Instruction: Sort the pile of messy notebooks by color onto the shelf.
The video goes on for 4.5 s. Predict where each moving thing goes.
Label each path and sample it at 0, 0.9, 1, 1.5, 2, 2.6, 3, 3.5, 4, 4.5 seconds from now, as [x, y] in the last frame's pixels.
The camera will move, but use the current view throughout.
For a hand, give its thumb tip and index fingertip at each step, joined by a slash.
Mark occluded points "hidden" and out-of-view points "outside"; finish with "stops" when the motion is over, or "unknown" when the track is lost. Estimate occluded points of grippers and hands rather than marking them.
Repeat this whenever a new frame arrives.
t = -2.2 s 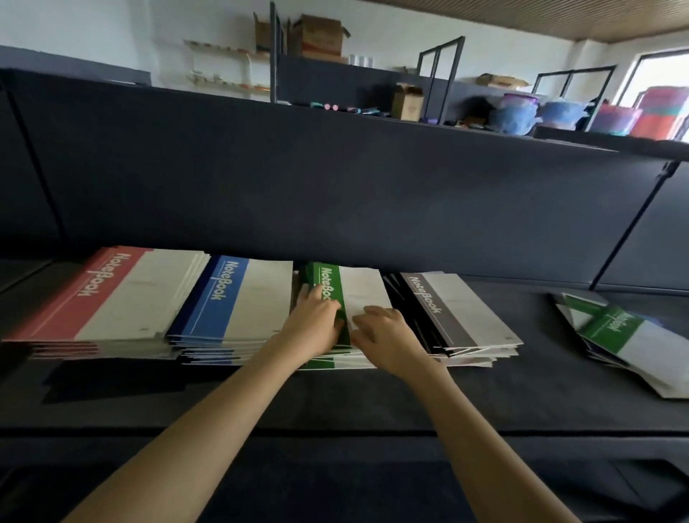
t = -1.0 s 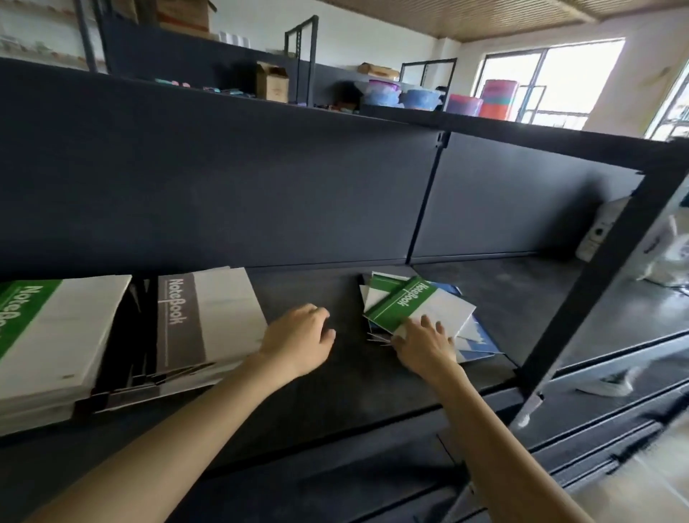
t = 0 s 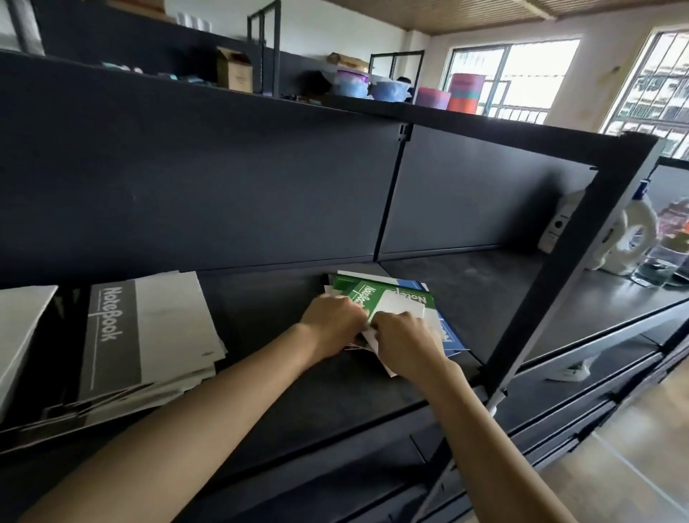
green and white notebook: [384, 308] outside outside outside outside outside outside outside outside hidden
green and white notebook: [409, 298] [409, 298] [409, 298] [409, 298] [409, 298] [386, 303] [371, 313] [382, 319] [324, 310] outside
left hand: [362, 319]/[363, 313] outside outside [107, 381]/[111, 363] [331, 338]/[325, 320] [307, 305]/[319, 270] [356, 332]/[367, 305] [363, 343]/[368, 337] [295, 333]/[309, 324] outside
right hand: [374, 326]/[376, 319] outside outside [130, 371]/[116, 336] [346, 322]/[351, 304] [358, 297]/[358, 289] [407, 316]/[397, 318] [386, 365]/[375, 346] [324, 346]/[304, 332] outside

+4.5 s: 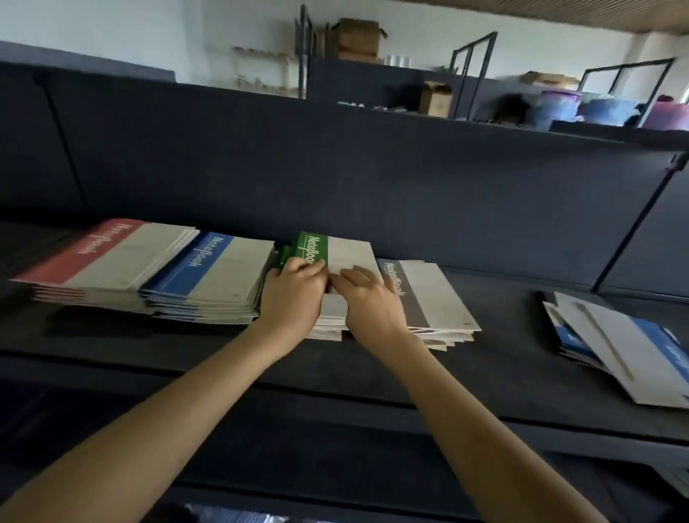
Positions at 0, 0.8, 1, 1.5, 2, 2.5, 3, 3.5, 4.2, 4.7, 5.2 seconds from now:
green and white notebook: [336, 265] [326, 277] stops
blue and white notebook: [641, 345] [641, 345] [641, 345] [641, 345] [649, 350] [577, 335] [579, 342] [455, 269] [242, 263] stops
left hand: [313, 285]/[325, 269] [352, 289]/[340, 297] [429, 299]/[420, 301] [567, 355]/[555, 328] [572, 353]/[567, 334] [552, 330]/[531, 266] [574, 330]/[565, 328] [472, 275]/[464, 278] [209, 299]/[207, 276] [256, 276]/[259, 267] [466, 310]/[463, 293]
right hand: [356, 298]/[330, 270] [360, 301]/[358, 295] [431, 317]/[424, 309] [596, 347]/[602, 340] [619, 357]/[626, 348] [678, 370]/[644, 346] [652, 384]/[614, 344] [513, 288]/[485, 270] [209, 273]/[213, 274] [266, 278]/[261, 273] [487, 316]/[483, 308]

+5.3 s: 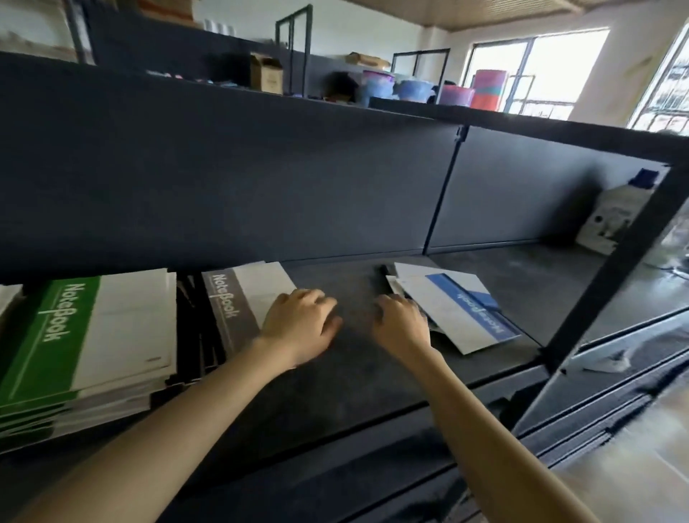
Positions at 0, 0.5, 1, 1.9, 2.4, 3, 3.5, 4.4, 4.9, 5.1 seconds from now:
blue and white notebook: [461, 311] [451, 300] [404, 275] outside outside stops
blue and white notebook: [463, 285] [463, 285] [463, 285] [463, 285] [463, 285] [463, 285] [463, 285] [442, 283] [448, 283] [448, 282]
left hand: [342, 313]/[337, 292] [407, 307]/[397, 297] [366, 278]/[368, 244] outside outside [184, 337]/[191, 320] [364, 307]/[358, 289] [411, 297]/[409, 288] [403, 305]/[403, 294] [396, 311]/[397, 303]
right hand: [374, 316]/[373, 304] [461, 326]/[454, 317] [467, 288]/[445, 277] outside outside [213, 352]/[217, 331] [374, 315]/[373, 303] [428, 294]/[434, 283] [430, 292]/[427, 283] [436, 293]/[432, 282]

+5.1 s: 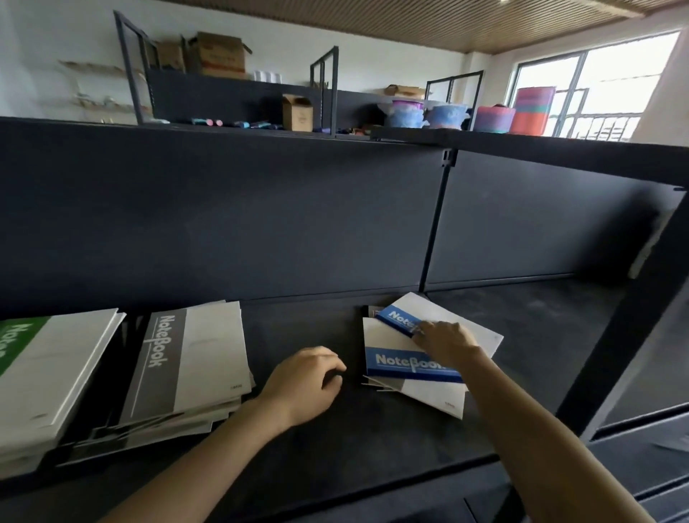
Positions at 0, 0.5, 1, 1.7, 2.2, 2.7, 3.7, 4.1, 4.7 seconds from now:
blue and white notebook: [441, 327] [375, 300] [242, 267] outside outside stops
blue and white notebook: [407, 356] [373, 382] [371, 379] [371, 379] [371, 379] [371, 379] [357, 299] [293, 271] [132, 312]
left hand: [344, 367]/[352, 355] [368, 344]/[376, 351] [195, 300]/[188, 282] outside outside [210, 375]/[229, 347] [330, 342]/[306, 310] [287, 324]/[310, 314] [51, 355]/[72, 341]
right hand: [418, 340]/[418, 327] [391, 332]/[391, 323] [195, 335]/[191, 300] outside outside [273, 374]/[280, 346] [384, 364]/[375, 322] [296, 355]/[273, 336] [83, 403]/[111, 371]

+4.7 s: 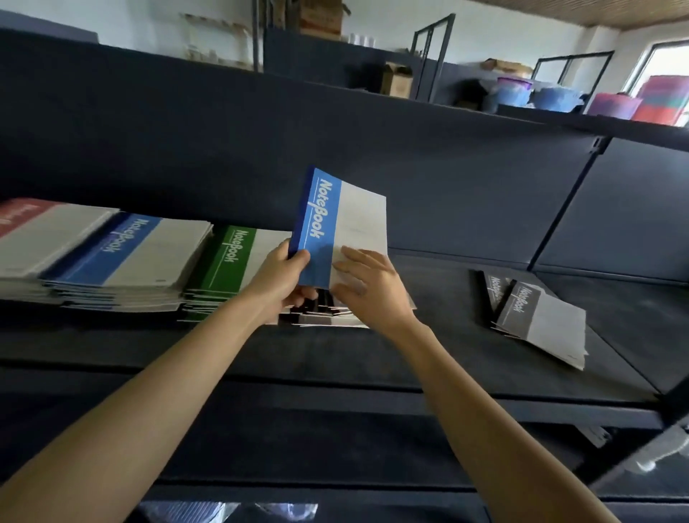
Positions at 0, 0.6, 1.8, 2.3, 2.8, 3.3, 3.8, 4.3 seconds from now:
blue and white notebook: [342, 232] [192, 225] [161, 245] stops
gray and white notebook: [544, 322] [544, 322] [544, 322] [544, 322] [545, 318] [555, 305] [522, 305] [429, 247]
left hand: [306, 249]/[309, 244] [134, 254]/[121, 212] [335, 278]/[336, 264] [490, 310]/[489, 290] [521, 304]/[519, 293] [522, 283]/[514, 282] [505, 315]/[508, 302] [415, 253]/[416, 244]
right hand: [332, 283]/[334, 269] [146, 293]/[151, 278] [351, 267]/[348, 273] [500, 319]/[497, 309] [545, 340]/[535, 335] [594, 331]/[587, 316] [545, 355]/[529, 327] [451, 284]/[428, 269]

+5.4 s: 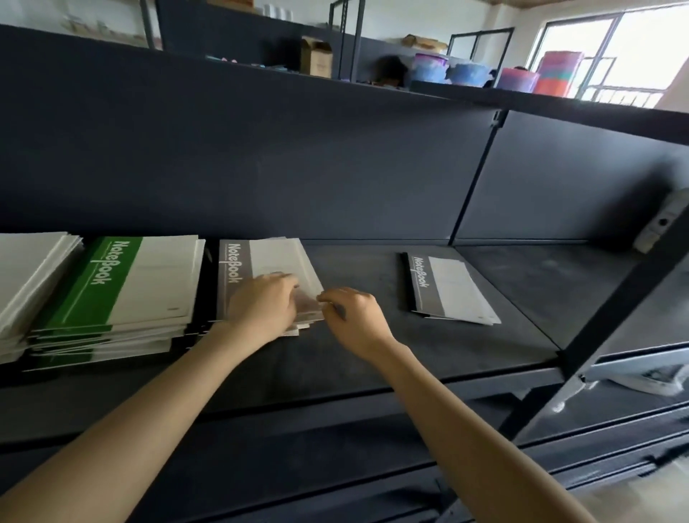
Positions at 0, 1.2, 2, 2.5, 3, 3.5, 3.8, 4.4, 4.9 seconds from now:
gray and white notebook: [448, 288] [440, 281] [430, 290] [366, 242] [263, 258] [261, 274] stops
left hand: [291, 286]/[297, 284] [433, 286]/[416, 264] [416, 307]/[420, 298] [373, 297]/[371, 271] [261, 293]/[262, 281] [261, 302]/[259, 292] [318, 285]/[313, 277] [431, 292]/[424, 276] [433, 287]/[429, 284]
right hand: [328, 303]/[317, 298] [457, 303]/[453, 301] [461, 322]/[441, 302] [389, 289]/[374, 291] [279, 288]/[274, 303] [281, 296]/[271, 300] [332, 285]/[318, 281] [465, 311]/[455, 301] [477, 316]/[471, 312]

